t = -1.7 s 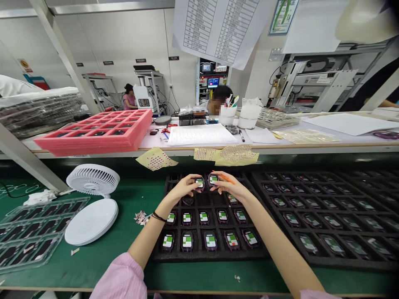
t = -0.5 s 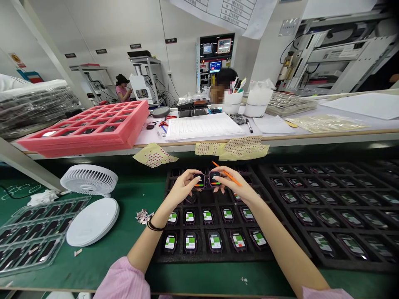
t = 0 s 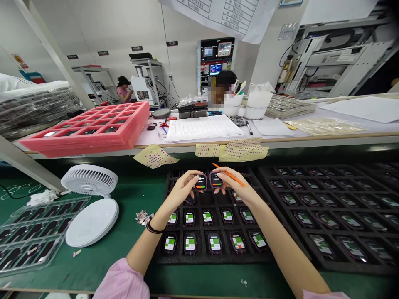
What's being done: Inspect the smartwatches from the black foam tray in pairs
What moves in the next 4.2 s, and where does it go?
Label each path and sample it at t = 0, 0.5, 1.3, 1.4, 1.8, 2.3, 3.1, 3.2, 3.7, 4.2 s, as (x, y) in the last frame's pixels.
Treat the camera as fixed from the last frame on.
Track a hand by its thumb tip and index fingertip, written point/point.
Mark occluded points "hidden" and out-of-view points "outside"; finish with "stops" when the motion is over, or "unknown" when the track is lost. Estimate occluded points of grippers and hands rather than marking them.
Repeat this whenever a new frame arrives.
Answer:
left hand: (201, 177)/(203, 175) (203, 181)/(201, 173) (201, 178)/(201, 173) (203, 181)/(201, 172) (201, 178)/(200, 177) (203, 182)/(202, 176) (201, 178)/(199, 179) (203, 180)/(199, 179) (204, 185)/(202, 171) (199, 175)/(203, 177)
right hand: (217, 174)/(213, 173) (215, 184)/(213, 172) (215, 180)/(213, 173) (215, 184)/(213, 172) (215, 177)/(214, 175) (215, 175)/(215, 176) (215, 176)/(212, 175) (215, 175)/(212, 176) (214, 187)/(212, 174) (215, 174)/(215, 176)

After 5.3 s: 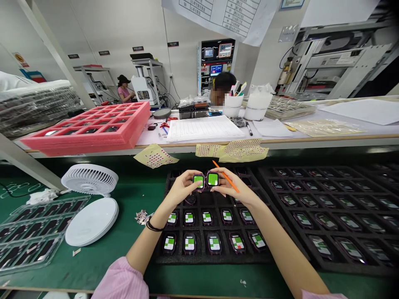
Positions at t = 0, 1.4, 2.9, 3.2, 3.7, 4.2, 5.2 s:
orange stylus: (226, 176) (225, 176) (223, 191) (223, 183) (247, 190) (250, 193) (240, 203)
purple smartwatch: (198, 181) (198, 179) (202, 192) (204, 192) (201, 188) (202, 190) (204, 197)
purple smartwatch: (213, 179) (213, 181) (210, 192) (211, 191) (208, 186) (209, 188) (217, 192)
left hand: (203, 181)/(202, 175) (205, 189)/(201, 171) (214, 200)/(213, 185) (214, 200)/(211, 182) (212, 196)/(207, 176) (212, 198)/(207, 177) (216, 205)/(216, 186)
right hand: (213, 188)/(211, 173) (212, 180)/(210, 174) (207, 197)/(202, 182) (215, 180)/(207, 175) (249, 176)/(233, 194) (252, 178)/(233, 194) (236, 189)/(218, 206)

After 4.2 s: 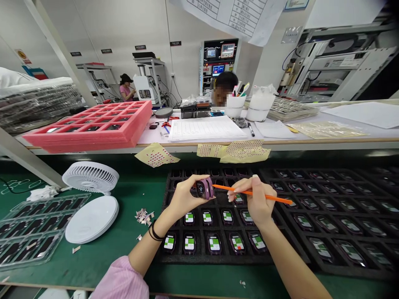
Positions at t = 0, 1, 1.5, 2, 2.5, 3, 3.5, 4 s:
orange stylus: (252, 194) (242, 203) (242, 197) (242, 197) (243, 195) (249, 190) (251, 192) (247, 194)
purple smartwatch: (203, 189) (206, 197) (202, 190) stops
purple smartwatch: (210, 188) (218, 192) (211, 186) (211, 187) (210, 189) (209, 186) (210, 188) (212, 188)
left hand: (214, 198)/(209, 177) (217, 205)/(217, 186) (214, 199)/(211, 181) (212, 199)/(210, 180) (210, 199)/(209, 180) (211, 197)/(208, 177) (213, 198)/(209, 179) (214, 200)/(211, 180)
right hand: (254, 179)/(235, 194) (238, 190)/(220, 206) (236, 186)/(221, 198) (235, 184)/(221, 198) (237, 180)/(222, 196) (247, 175)/(230, 193) (248, 175)/(231, 194) (245, 180)/(226, 197)

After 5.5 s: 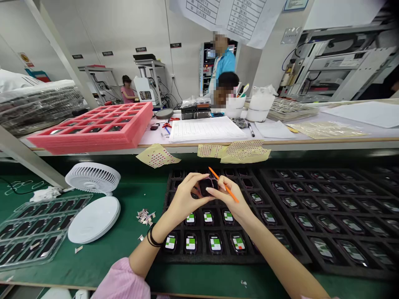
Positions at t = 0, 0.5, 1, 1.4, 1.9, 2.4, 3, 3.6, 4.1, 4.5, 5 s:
orange stylus: (224, 184) (224, 185) (229, 180) (229, 181) (231, 177) (229, 175) (233, 195) (266, 183) (265, 189) (239, 212) (237, 210)
purple smartwatch: (199, 189) (198, 189) (196, 177) (197, 178) (198, 179) (204, 184) (208, 190) (215, 200) (214, 199) (209, 195) (207, 194)
purple smartwatch: (206, 187) (206, 186) (215, 183) (216, 183) (220, 181) (224, 197) stops
left hand: (213, 197)/(211, 177) (212, 195)/(211, 177) (204, 187)/(198, 168) (205, 187)/(198, 168) (206, 188)/(200, 169) (210, 196)/(207, 174) (210, 201)/(209, 176) (217, 212)/(217, 186) (219, 213)/(217, 184) (211, 209)/(211, 181) (211, 208)/(210, 180)
right hand: (208, 189)/(225, 191) (209, 187)/(225, 191) (217, 181)/(228, 187) (218, 182)/(229, 188) (217, 179)/(229, 184) (216, 182)/(228, 185) (214, 201)/(210, 199) (244, 179)/(241, 179) (239, 186)/(238, 185) (216, 209)/(209, 205) (215, 208)/(209, 203)

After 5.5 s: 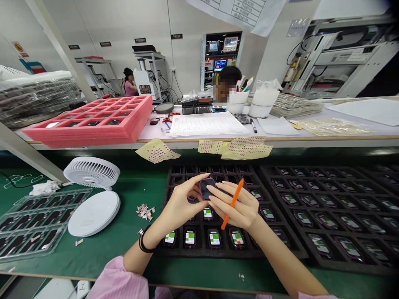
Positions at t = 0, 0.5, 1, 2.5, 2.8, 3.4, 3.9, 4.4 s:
orange stylus: (233, 204) (256, 181) (261, 185) hidden hidden (229, 170) (230, 170) (234, 170)
purple smartwatch: (239, 195) (239, 195) (239, 195) (227, 185) (202, 181) (200, 178) (202, 178) (204, 179)
purple smartwatch: (256, 194) (256, 193) (257, 192) (245, 184) (220, 173) (217, 174) (218, 175) (220, 175)
left hand: (209, 200)/(210, 175) (211, 198)/(212, 183) (225, 195)/(221, 189) (231, 185)/(231, 178) (204, 174)/(208, 172) (205, 176)/(206, 171) (205, 175)/(206, 169) (209, 190)/(208, 171)
right hand: (212, 202)/(208, 199) (244, 176)/(235, 172) (254, 187)/(251, 187) (245, 184)/(242, 177) (222, 168)/(219, 167) (217, 172)/(215, 169) (220, 169)/(217, 169) (222, 169)/(218, 169)

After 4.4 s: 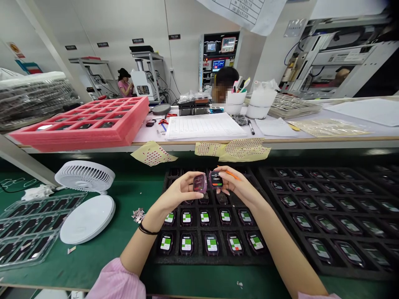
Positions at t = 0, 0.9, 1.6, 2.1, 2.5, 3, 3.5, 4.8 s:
left hand: (204, 196)/(204, 175) (198, 177)/(199, 171) (204, 187)/(201, 174) (200, 178)/(203, 180) (205, 189)/(204, 176) (202, 180)/(205, 181) (206, 189)/(204, 179) (203, 183)/(201, 174)
right hand: (218, 173)/(214, 172) (213, 185)/(210, 174) (212, 186)/(211, 173) (212, 177)/(213, 177) (211, 186)/(211, 174) (214, 175)/(213, 176) (213, 184)/(211, 173) (216, 174)/(215, 172)

